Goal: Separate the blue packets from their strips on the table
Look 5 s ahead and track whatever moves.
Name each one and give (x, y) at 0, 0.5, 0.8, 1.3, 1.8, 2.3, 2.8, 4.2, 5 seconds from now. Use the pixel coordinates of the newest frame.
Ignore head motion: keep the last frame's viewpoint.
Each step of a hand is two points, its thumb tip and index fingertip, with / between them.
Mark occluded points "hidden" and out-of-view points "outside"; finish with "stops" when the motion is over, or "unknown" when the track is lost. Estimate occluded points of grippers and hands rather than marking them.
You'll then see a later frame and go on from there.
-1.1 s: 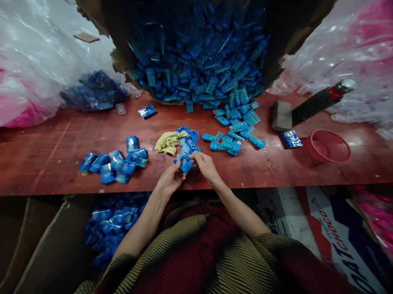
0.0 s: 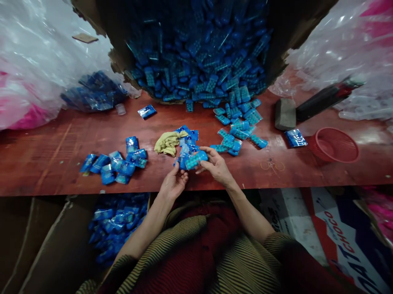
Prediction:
blue plastic candy bottle: (196, 160) (195, 162) (191, 166) (184, 170) (187, 171) (190, 172) (189, 171) (189, 172) (187, 168)
blue printed label sleeve: (183, 163) (180, 162) (177, 163) (180, 164) (185, 165) (188, 168) (188, 170) (187, 172) (185, 168)
left hand: (178, 163)/(180, 166) (175, 160)/(176, 166) (176, 160)/(177, 163) (181, 161)/(182, 161) (186, 166)/(188, 159) (191, 171)/(193, 166) (190, 168)/(197, 168) (194, 171)/(197, 170) (193, 169)/(195, 164)
right hand: (199, 162)/(200, 149) (198, 169)/(201, 155) (193, 174)/(198, 160) (189, 177)/(189, 166) (190, 182)/(193, 155) (192, 182)/(190, 158) (194, 177)/(193, 156) (196, 179)/(194, 154) (194, 175)/(197, 156)

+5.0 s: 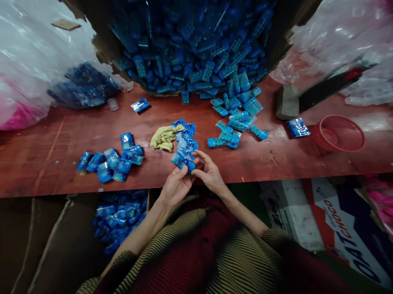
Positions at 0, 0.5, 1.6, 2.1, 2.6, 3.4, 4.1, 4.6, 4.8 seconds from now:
blue plastic candy bottle: (184, 163) (184, 163) (176, 167) (104, 171) (104, 176) stops
blue printed label sleeve: (183, 163) (182, 163) (176, 167) (105, 170) (105, 175) stops
left hand: (189, 164)/(192, 159) (185, 159)/(189, 159) (179, 165)/(181, 163) (123, 159)/(108, 150) (160, 150)/(156, 141) (179, 158)/(167, 148) (174, 159)/(176, 160) (181, 155)/(179, 156) (180, 155)/(179, 155)
right hand: (191, 171)/(193, 151) (190, 169)/(191, 164) (190, 175)/(185, 158) (166, 156)/(164, 138) (165, 146)/(157, 142) (190, 154)/(189, 150) (180, 157)/(183, 156) (183, 154)/(185, 159) (186, 153)/(187, 158)

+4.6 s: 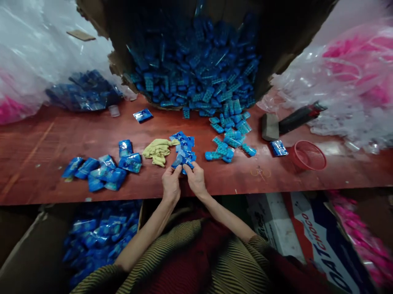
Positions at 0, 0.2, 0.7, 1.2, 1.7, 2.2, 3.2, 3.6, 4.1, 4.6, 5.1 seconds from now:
blue plastic candy bottle: (213, 155) (213, 155) (213, 155) (213, 155) (209, 157) (204, 158) (191, 172) (186, 175) (190, 177) (193, 180) (190, 177)
blue printed label sleeve: (182, 166) (181, 166) (183, 167) (184, 171) (182, 172) (182, 169) (176, 170) (176, 169) (187, 170) (191, 176) (189, 176)
left hand: (183, 165)/(180, 166) (183, 165)/(180, 165) (186, 167)/(183, 165) (187, 165)/(183, 165) (178, 168)/(179, 173) (175, 170)/(178, 173) (179, 168)/(179, 168) (184, 168)/(183, 170) (188, 173)/(190, 171) (194, 182)/(195, 178) (198, 181)/(200, 181)
right hand: (184, 165)/(185, 170) (187, 163)/(187, 169) (185, 165)/(186, 170) (188, 164)/(189, 173) (200, 161)/(199, 155) (206, 156)/(205, 145) (195, 180)/(199, 168) (189, 184)/(192, 175) (192, 185)/(195, 167) (195, 194)/(189, 164) (195, 187)/(194, 160)

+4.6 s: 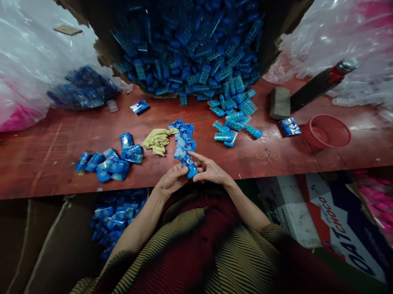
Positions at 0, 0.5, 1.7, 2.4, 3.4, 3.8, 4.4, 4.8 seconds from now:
blue plastic candy bottle: (190, 167) (188, 165) (183, 161) (185, 161) (187, 163) (187, 163) (185, 163) (180, 164)
blue printed label sleeve: (188, 163) (186, 163) (182, 159) (183, 159) (185, 160) (186, 160) (184, 161) (179, 162)
left hand: (191, 168)/(192, 165) (195, 167)/(198, 167) (184, 156)/(184, 159) (187, 160)/(190, 159) (189, 165)/(193, 162) (191, 162)/(195, 162) (191, 162)/(193, 161) (188, 160)/(189, 158)
right hand: (192, 181)/(185, 152) (193, 174)/(191, 147) (190, 166)/(191, 165) (188, 171)/(191, 151) (189, 175)/(189, 147) (191, 173)/(191, 146) (190, 172)/(191, 145) (184, 174)/(187, 146)

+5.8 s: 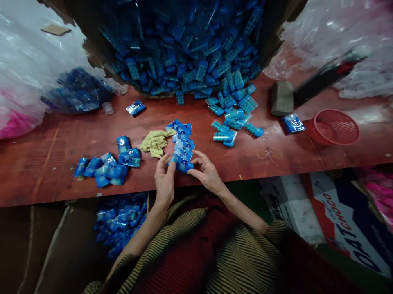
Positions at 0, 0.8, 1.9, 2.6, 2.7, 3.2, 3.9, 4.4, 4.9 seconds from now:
blue plastic candy bottle: (183, 163) (181, 161) (180, 157) (179, 157) (180, 156) (180, 157) (180, 163) stops
blue printed label sleeve: (182, 163) (180, 160) (179, 156) (177, 156) (179, 155) (179, 155) (179, 161) stops
left hand: (176, 161)/(172, 155) (170, 155)/(166, 155) (174, 152)/(176, 152) unknown
right hand: (187, 171)/(190, 151) (185, 169)/(188, 158) (185, 162)/(185, 159) (184, 163)/(184, 158) (184, 163)/(185, 158) (183, 167)/(184, 155) (180, 178)/(181, 146) (184, 178)/(183, 145) (185, 177)/(184, 145)

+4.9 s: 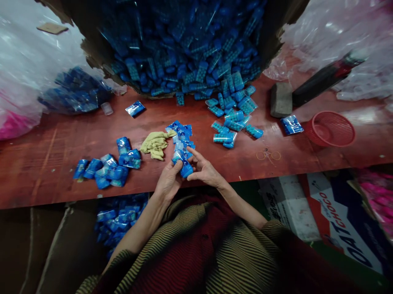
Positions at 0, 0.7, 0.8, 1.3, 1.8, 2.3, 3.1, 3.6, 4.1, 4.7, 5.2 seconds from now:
left hand: (185, 160)/(186, 157) (188, 162)/(186, 159) (187, 163)/(186, 160) (186, 161)/(185, 159) (183, 161)/(183, 159) (181, 160)/(183, 159) (182, 162)/(182, 160) (181, 161)/(184, 160) (185, 165)/(185, 161) (186, 168)/(182, 163) (183, 166)/(181, 165)
right hand: (187, 180)/(185, 148) (189, 177)/(187, 148) (190, 176)/(188, 147) (186, 178)/(184, 149) (188, 172)/(185, 152) (189, 165)/(189, 154) (188, 170)/(186, 154) (189, 170)/(186, 152) (189, 173)/(186, 157) (188, 171)/(187, 158) (183, 173)/(186, 161)

